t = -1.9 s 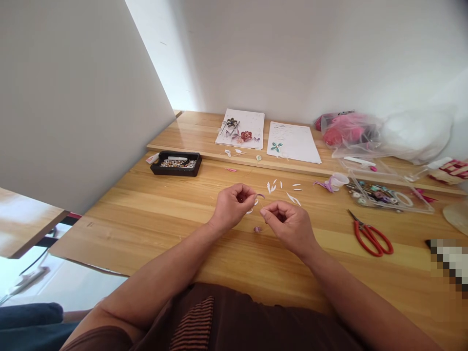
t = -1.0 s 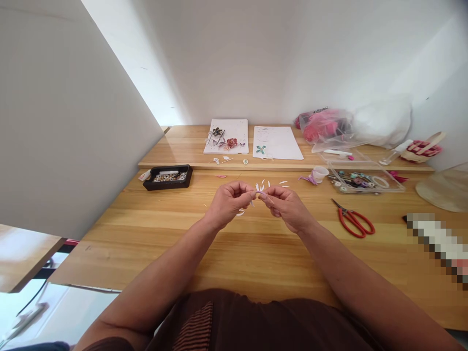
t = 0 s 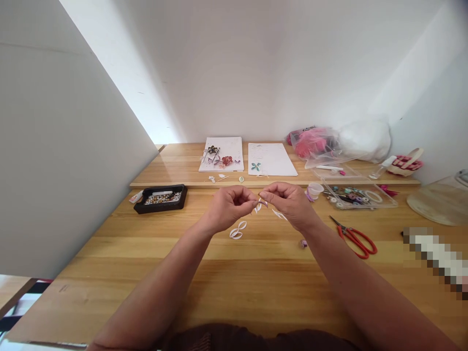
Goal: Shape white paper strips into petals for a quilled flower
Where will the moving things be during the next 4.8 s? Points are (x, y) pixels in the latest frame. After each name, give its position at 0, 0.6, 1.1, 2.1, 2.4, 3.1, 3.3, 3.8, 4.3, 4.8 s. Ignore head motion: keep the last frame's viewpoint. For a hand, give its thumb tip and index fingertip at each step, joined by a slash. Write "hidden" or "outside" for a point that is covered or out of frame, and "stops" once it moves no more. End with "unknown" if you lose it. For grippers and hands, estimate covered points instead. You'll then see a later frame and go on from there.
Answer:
white paper strip wrapped in purple thread: (262, 202) (243, 168) (249, 185) (246, 176) (257, 193) (242, 173) (248, 181) (249, 179) (243, 174) (249, 178)
left hand: (258, 203)/(254, 205) (240, 168)/(237, 173) (252, 186)/(248, 188) (243, 179)/(241, 181) (257, 193)/(252, 195) (241, 174)/(237, 178) (247, 182)/(242, 186) (247, 178)/(244, 183) (242, 172)/(239, 178) (247, 177)/(243, 182)
right hand: (260, 193)/(262, 198) (241, 184)/(243, 190) (253, 188)/(251, 193) (244, 190)/(247, 197) (253, 180)/(259, 187) (244, 186)/(248, 194) (252, 182)/(254, 188) (247, 181)/(250, 189) (246, 184)/(247, 181) (259, 171)/(257, 182)

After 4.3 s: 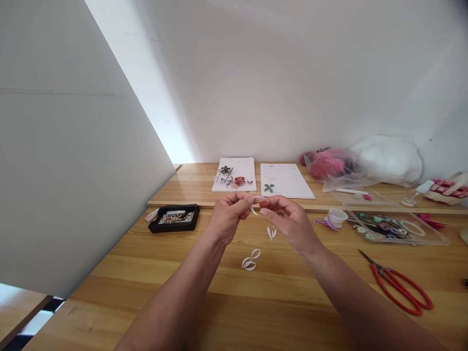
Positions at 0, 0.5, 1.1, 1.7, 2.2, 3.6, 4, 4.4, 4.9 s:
white paper strip wrapped in purple thread: (257, 199) (264, 204) (263, 199) (262, 204) (261, 200) (268, 213) (268, 212) (262, 201) (257, 199)
left hand: (257, 198)/(253, 203) (261, 202)/(257, 207) (260, 200)/(255, 205) (260, 202)/(256, 208) (258, 199)/(254, 205) (267, 214)/(261, 216) (266, 211)/(260, 214) (259, 200)/(256, 205) (257, 198)/(254, 203)
right hand: (260, 210)/(262, 206) (274, 197)/(272, 209) (269, 206)/(269, 194) (269, 205)/(267, 204) (270, 202)/(268, 197) (274, 207)/(271, 208) (265, 207)/(267, 208) (262, 208)/(268, 213) (261, 210)/(265, 214)

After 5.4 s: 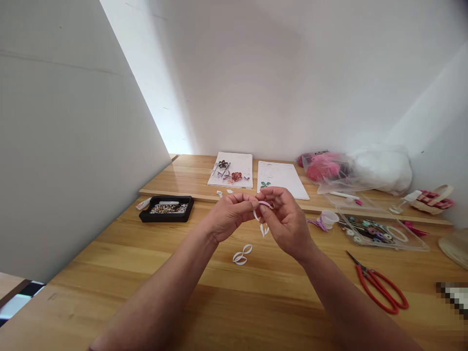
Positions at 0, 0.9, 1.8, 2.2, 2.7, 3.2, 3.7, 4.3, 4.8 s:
left hand: (262, 201)/(258, 205) (260, 195)/(259, 202) (259, 195)/(261, 201) (256, 191)/(260, 201) (261, 198)/(262, 201) (262, 200)/(263, 200) (252, 187)/(259, 201) (260, 196)/(261, 200) (264, 202)/(263, 200)
right hand: (261, 206)/(262, 193) (264, 199)/(266, 205) stops

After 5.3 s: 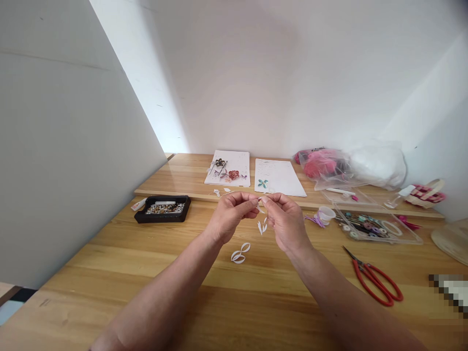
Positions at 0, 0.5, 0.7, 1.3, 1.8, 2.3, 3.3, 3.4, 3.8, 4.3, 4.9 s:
white paper strip wrapped in purple thread: (260, 199) (260, 201) (260, 201) (260, 201) (260, 200) (258, 199) (255, 197) (257, 200) (264, 209) (253, 193) (265, 214)
left hand: (261, 200)/(258, 202) (260, 200)/(257, 204) (261, 200)/(257, 204) (259, 199)/(256, 203) (260, 200)/(257, 204) (260, 199)/(256, 204) (254, 197)/(250, 201) (256, 200)/(251, 204) (261, 210)/(257, 211) (251, 193)/(246, 197) (262, 212)/(258, 214)
right hand: (262, 197)/(265, 202) (261, 198)/(265, 204) (261, 198)/(264, 204) (261, 198)/(264, 204) (261, 198)/(265, 204) (259, 197)/(263, 203) (255, 207)/(256, 213) (260, 206)/(258, 209) (260, 202)/(262, 205) (251, 206)/(253, 212) (263, 200)/(264, 203)

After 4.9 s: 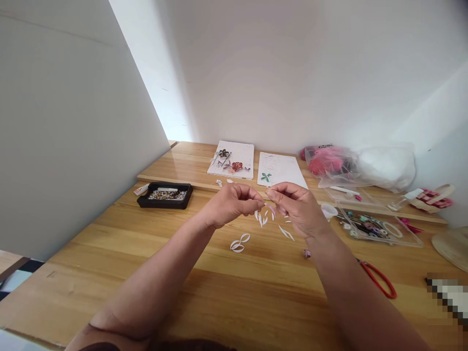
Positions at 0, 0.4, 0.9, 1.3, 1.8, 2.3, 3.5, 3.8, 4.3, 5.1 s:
white paper strip wrapped in purple thread: (268, 206) (257, 184) (266, 202) (260, 190) (261, 194) (262, 191) (256, 185) (261, 195) (262, 194) (267, 203)
left hand: (266, 204)/(261, 206) (254, 184)/(249, 188) (264, 201)/(258, 203) (259, 189)/(254, 193) (260, 196)/(255, 198) (260, 191)/(255, 194) (254, 183)/(249, 187) (260, 196)/(254, 198) (262, 193)/(257, 196) (264, 201)/(258, 203)
right hand: (267, 192)/(268, 195) (254, 198)/(255, 204) (272, 191)/(271, 194) (258, 196)/(260, 198) (266, 196)/(265, 199) (257, 196)/(260, 199) (254, 200)/(256, 205) (268, 196)/(267, 199) (260, 197)/(263, 201) (270, 193)/(269, 197)

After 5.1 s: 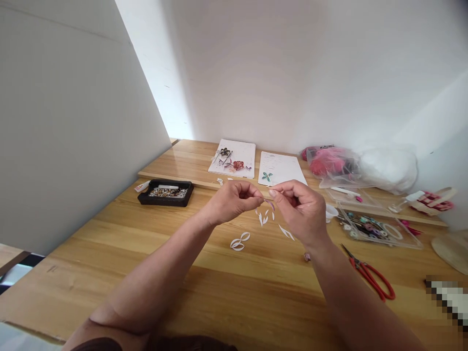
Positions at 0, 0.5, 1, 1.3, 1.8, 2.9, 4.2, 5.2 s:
white paper strip wrapped in purple thread: (268, 202) (261, 187) (263, 187) (268, 197) (271, 198) (270, 198) (272, 207) (272, 205)
small purple thread spool: (307, 256) (307, 256) (307, 256) (307, 256) (304, 252) (297, 258) stops
left hand: (266, 200)/(260, 201) (261, 186)/(256, 191) (261, 187)/(255, 191) (265, 195)/(259, 198) (267, 198)/(261, 200) (267, 198)/(260, 200) (270, 204)/(264, 206) (269, 203)/(264, 205)
right hand: (272, 192)/(271, 196) (260, 195)/(263, 200) (272, 192)/(270, 194) (275, 190)/(273, 191) (269, 190)/(270, 193) (274, 189)/(273, 192) (268, 193)/(270, 198) (268, 193)/(270, 197)

